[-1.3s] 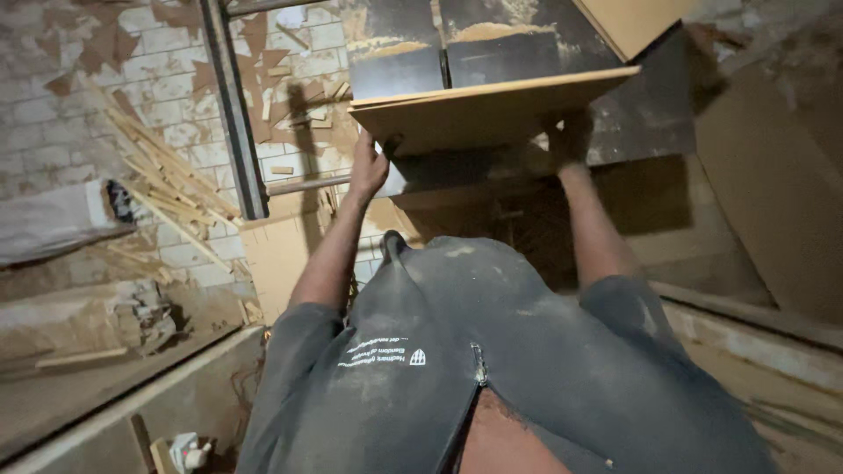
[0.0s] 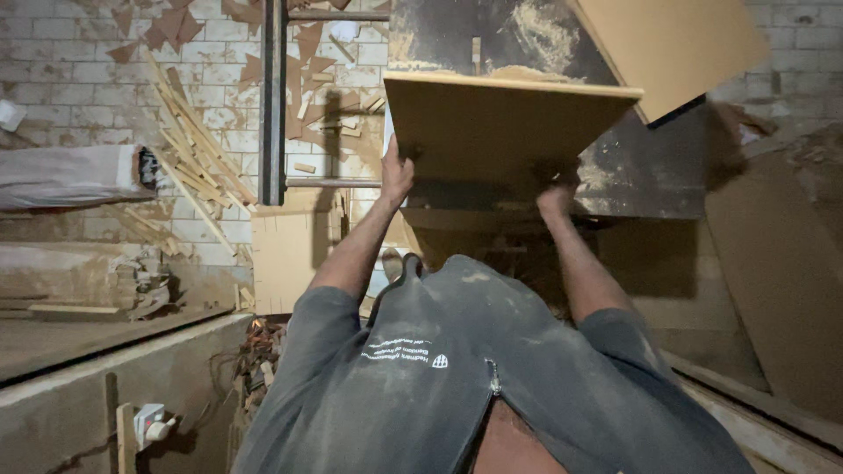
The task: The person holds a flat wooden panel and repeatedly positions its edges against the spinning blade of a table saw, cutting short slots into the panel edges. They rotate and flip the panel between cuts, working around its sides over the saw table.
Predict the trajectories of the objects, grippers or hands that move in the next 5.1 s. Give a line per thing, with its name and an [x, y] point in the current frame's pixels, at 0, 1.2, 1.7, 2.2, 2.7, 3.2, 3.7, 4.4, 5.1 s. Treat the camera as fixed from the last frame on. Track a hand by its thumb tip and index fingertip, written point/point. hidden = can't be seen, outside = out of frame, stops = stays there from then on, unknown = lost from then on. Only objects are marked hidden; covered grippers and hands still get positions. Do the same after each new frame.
stack of tan wooden panels: [498, 134] [487, 222] [512, 204] [516, 190] [516, 167] [517, 161] [500, 202] [500, 164] [477, 211]
left hand: [415, 141]/[410, 107] [435, 260]/[417, 231] [462, 239]/[443, 210] [467, 225]/[447, 198] [469, 196]/[449, 171] [472, 185]/[451, 159] [453, 238]/[434, 210] [456, 193]/[441, 163] [427, 246]/[409, 218]
right hand: [532, 154]/[572, 129] [531, 270]/[554, 244] [554, 246]/[575, 222] [557, 230]/[579, 205] [555, 198]/[577, 174] [555, 193]/[584, 168] [545, 245]/[566, 218] [541, 201]/[563, 174] [524, 254]/[540, 229]

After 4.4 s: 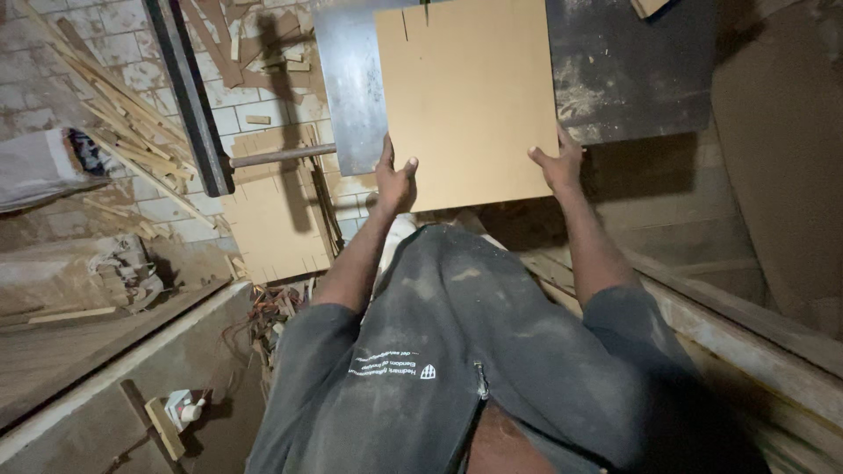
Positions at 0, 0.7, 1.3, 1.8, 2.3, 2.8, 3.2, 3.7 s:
stack of tan wooden panels: [468, 103] [450, 162] [412, 139] [403, 95] [407, 151] [390, 137] [386, 99] [392, 152]
left hand: [420, 151]/[396, 114] [399, 213]/[374, 183] [363, 194]/[339, 162] [356, 149]/[328, 112] [356, 203]/[332, 172] [344, 197]/[319, 166] [339, 157]/[314, 125] [345, 209]/[315, 181]
right hand: [522, 141]/[545, 102] [509, 202]/[524, 171] [474, 179]/[489, 145] [464, 132]/[482, 93] [468, 189]/[484, 155] [457, 179]/[475, 148] [450, 138]/[467, 103] [458, 189]/[482, 157]

